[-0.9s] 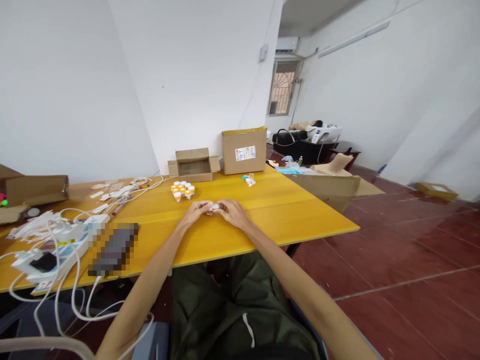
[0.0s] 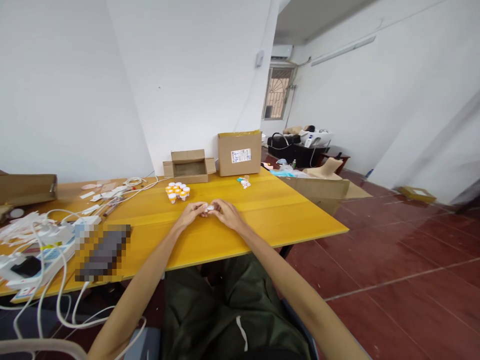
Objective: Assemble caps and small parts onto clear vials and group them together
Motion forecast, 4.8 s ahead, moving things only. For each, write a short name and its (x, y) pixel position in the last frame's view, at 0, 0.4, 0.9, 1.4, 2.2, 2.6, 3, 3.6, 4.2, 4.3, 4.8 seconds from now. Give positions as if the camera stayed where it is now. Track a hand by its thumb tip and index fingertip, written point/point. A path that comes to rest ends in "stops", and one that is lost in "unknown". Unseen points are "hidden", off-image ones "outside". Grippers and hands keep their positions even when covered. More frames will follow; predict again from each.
clear vial with orange cap: (209, 208) (208, 208) (208, 208) (207, 209) (208, 211) (206, 211) (201, 208) (201, 202) (201, 201) (200, 200) (202, 194)
left hand: (209, 207)/(212, 209) (211, 209)/(212, 210) (210, 211)/(212, 208) (210, 212)/(212, 207) (212, 214)/(212, 209) (210, 215)/(211, 206) (204, 209)/(208, 204) (200, 198)/(209, 199) (200, 196)/(205, 198) (199, 196)/(204, 197) (189, 192)/(191, 191)
right hand: (208, 212)/(207, 209) (209, 210)/(210, 213) (209, 210)/(211, 215) (209, 210)/(210, 214) (207, 215)/(209, 216) (204, 218)/(208, 222) (202, 214)/(198, 220) (203, 207)/(197, 213) (200, 205)/(198, 208) (201, 205)/(198, 208) (196, 202)/(198, 197)

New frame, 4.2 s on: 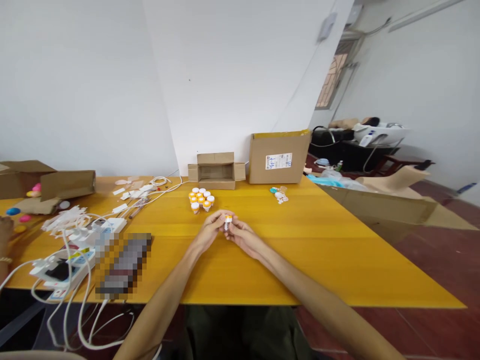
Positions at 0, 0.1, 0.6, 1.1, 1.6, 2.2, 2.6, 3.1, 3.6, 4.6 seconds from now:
clear vial with orange cap: (228, 223) (227, 222) (228, 209) (218, 197) (214, 195) stops
teal cap: (274, 190) (274, 190) (274, 190) (274, 190) (274, 190) (274, 190) (274, 190) (273, 189) (271, 197) (235, 231)
round white cap: hidden hidden hidden hidden hidden hidden (278, 194) (278, 194) (277, 202) (246, 241)
left hand: (227, 215)/(232, 215) (226, 215)/(231, 214) (214, 206)/(216, 203) (207, 211)/(190, 199) (213, 212)/(192, 193) (216, 208)/(203, 190) (228, 215)/(229, 200) (229, 218)/(234, 204) (229, 217)/(233, 203) (232, 214)/(233, 202)
right hand: (226, 225)/(223, 225) (228, 225)/(223, 226) (221, 216)/(224, 209) (215, 204)/(214, 199) (209, 196)/(210, 188) (265, 189)/(269, 181) (275, 181)/(276, 185) (266, 183)/(268, 188) (266, 193)/(268, 196) (230, 225)/(229, 228)

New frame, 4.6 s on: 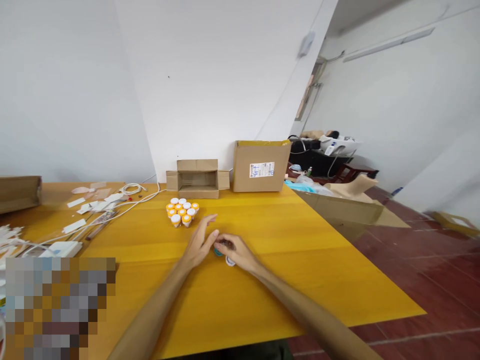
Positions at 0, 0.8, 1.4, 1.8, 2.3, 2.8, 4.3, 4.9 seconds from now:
teal cap: (218, 251) (203, 263) stops
round white cap: (230, 261) (218, 273) (217, 272) (213, 268) (210, 261) (215, 259) (208, 232) (212, 237)
uncapped clear vial: hidden (215, 256) (218, 254) (222, 249) (227, 243) (233, 236) (249, 320) (249, 320)
small white plastic insert: hidden hidden (222, 262) (223, 261) (218, 254) (223, 249) stops
left hand: (215, 231)/(216, 217) (203, 224)/(209, 217) (220, 257)/(222, 231) (218, 268)/(221, 232) (217, 257)/(220, 236) (220, 258)/(223, 255) (211, 237)/(211, 230) (212, 238)/(216, 230)
right hand: (213, 244)/(212, 247) (205, 268)/(206, 256) (223, 234)/(224, 234) (223, 253)/(225, 250) (220, 250)/(222, 254) (233, 237)/(233, 242) (231, 258)/(228, 259) (228, 259)/(223, 259)

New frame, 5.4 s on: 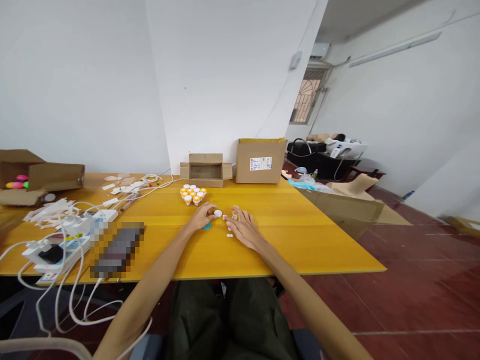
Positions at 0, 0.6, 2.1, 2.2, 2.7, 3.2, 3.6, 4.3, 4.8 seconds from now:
teal cap: (207, 226) (207, 226) (207, 226) (207, 226) (205, 226) (210, 238) stops
left hand: (218, 216)/(219, 211) (216, 216)/(218, 215) (221, 221)/(224, 220) (220, 219)/(223, 220) (212, 203)/(215, 204) (218, 212)/(222, 213) (232, 229)/(234, 228) (222, 227)/(222, 229) (219, 227)/(220, 229)
right hand: (227, 224)/(221, 220) (230, 220)/(226, 223) (230, 215)/(225, 209) (231, 214)/(225, 209) (206, 233)/(204, 230) (213, 242)/(208, 242) (217, 248)/(208, 244) (233, 238)/(228, 238) (208, 245)/(210, 242)

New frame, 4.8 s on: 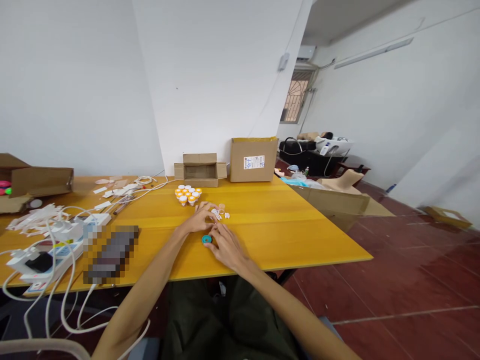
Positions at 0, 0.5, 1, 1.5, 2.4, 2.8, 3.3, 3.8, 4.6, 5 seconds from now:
teal cap: (207, 240) (215, 238) (215, 226) (215, 228) stops
right hand: (205, 244)/(206, 241) (214, 242)/(216, 240) (215, 228)/(213, 223) (213, 231)/(212, 227) (224, 231)/(221, 234) (224, 233)/(222, 237) (224, 232)/(222, 236) (224, 231)/(221, 236) (221, 228)/(218, 232) (221, 227)/(218, 231)

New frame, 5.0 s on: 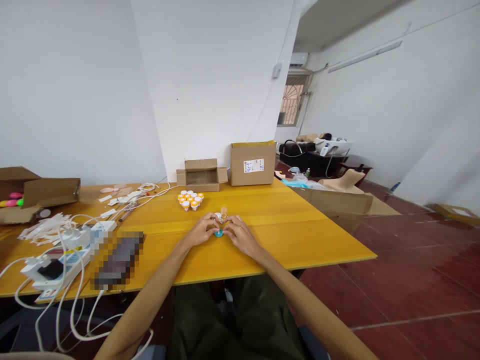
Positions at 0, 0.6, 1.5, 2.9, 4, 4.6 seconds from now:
left hand: (219, 229)/(220, 233) (220, 230)/(221, 235) (219, 231)/(219, 235) (222, 239)/(223, 233) stops

